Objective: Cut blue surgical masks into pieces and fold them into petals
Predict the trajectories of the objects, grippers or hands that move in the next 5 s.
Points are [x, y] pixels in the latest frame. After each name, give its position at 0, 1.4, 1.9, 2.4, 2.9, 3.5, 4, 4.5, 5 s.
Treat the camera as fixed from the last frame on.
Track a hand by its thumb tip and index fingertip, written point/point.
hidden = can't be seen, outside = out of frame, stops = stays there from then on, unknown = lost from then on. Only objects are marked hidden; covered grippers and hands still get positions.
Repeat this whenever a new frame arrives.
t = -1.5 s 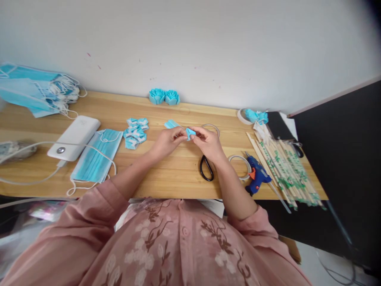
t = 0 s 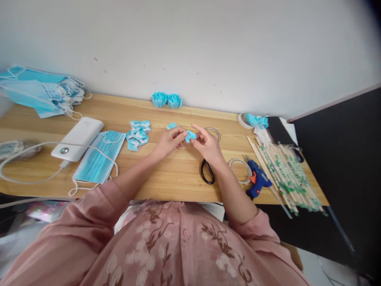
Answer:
left hand: [189, 133]/[186, 138] [191, 135]/[185, 140] [188, 132]/[184, 134] [190, 135]/[186, 139] [187, 134]/[184, 139] [191, 140]/[188, 141] [190, 137]/[184, 141] [191, 139]/[186, 141] [190, 143]/[184, 145]
right hand: [191, 141]/[190, 125] [191, 139]/[194, 121] [192, 137]/[195, 121] [192, 138]/[193, 123] [190, 139]/[191, 124] [187, 141]/[192, 122] [187, 142]/[191, 121] [188, 141]/[196, 118] [190, 139]/[191, 140]

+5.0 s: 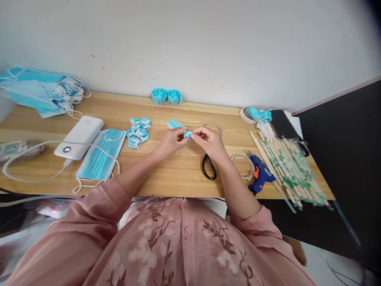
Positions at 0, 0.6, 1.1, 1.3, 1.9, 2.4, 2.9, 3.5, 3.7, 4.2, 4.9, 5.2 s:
right hand: [191, 135]/[191, 137] [191, 133]/[190, 137] [231, 117]/[229, 123] [216, 140]/[214, 140] [206, 139]/[203, 140] [208, 138]/[205, 139] [201, 132]/[195, 134] [197, 136]/[192, 137] [196, 137]/[191, 138] [196, 137]/[190, 138] [196, 136]/[189, 137] [200, 136]/[190, 132]

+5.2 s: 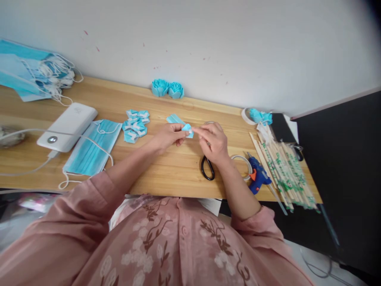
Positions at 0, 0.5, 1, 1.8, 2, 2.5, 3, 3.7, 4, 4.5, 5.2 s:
right hand: [202, 134]/[191, 130] [193, 136]/[195, 138] [194, 137]/[197, 139] [197, 132]/[196, 138] [190, 138]/[192, 140] [194, 136]/[198, 141] [195, 138]/[199, 143] [220, 135]/[216, 132] [211, 146]/[209, 144] [214, 139]/[212, 142] [201, 131]/[199, 129]

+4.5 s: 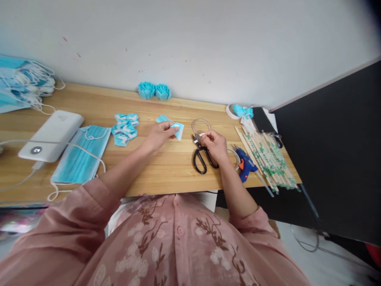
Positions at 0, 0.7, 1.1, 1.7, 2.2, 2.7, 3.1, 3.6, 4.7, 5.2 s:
right hand: [203, 136]/[202, 138] [190, 128]/[187, 126] [191, 128]/[187, 130] [180, 147]/[179, 141] [180, 144]/[174, 137] [182, 140]/[176, 134] [182, 138]/[177, 132] [182, 138]/[177, 132] [196, 127]/[183, 125] [194, 129]/[183, 125]

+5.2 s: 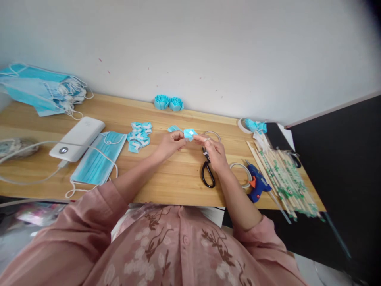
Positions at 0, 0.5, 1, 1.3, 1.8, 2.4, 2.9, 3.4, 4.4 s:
left hand: [190, 140]/[184, 143] [191, 140]/[184, 144] [192, 139]/[187, 143] [187, 133]/[181, 139] [187, 131]/[183, 138] [190, 136]/[186, 138] stops
right hand: [204, 142]/[193, 137] [205, 141]/[193, 139] [202, 144]/[191, 144] [204, 143]/[193, 142] [192, 156]/[186, 149] [195, 150]/[187, 145] stops

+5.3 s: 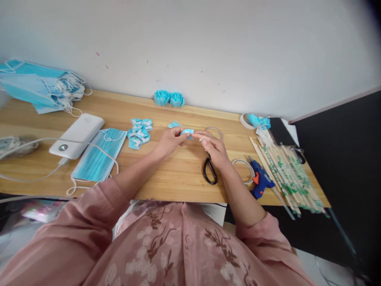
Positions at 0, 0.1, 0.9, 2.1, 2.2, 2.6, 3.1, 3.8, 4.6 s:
right hand: [202, 141]/[191, 136] [203, 140]/[192, 135] [203, 138]/[200, 139] [198, 141]/[193, 142] [198, 141]/[193, 141] [198, 141]/[192, 140] [197, 140]/[192, 141] [203, 137]/[199, 128] [195, 140]/[193, 129]

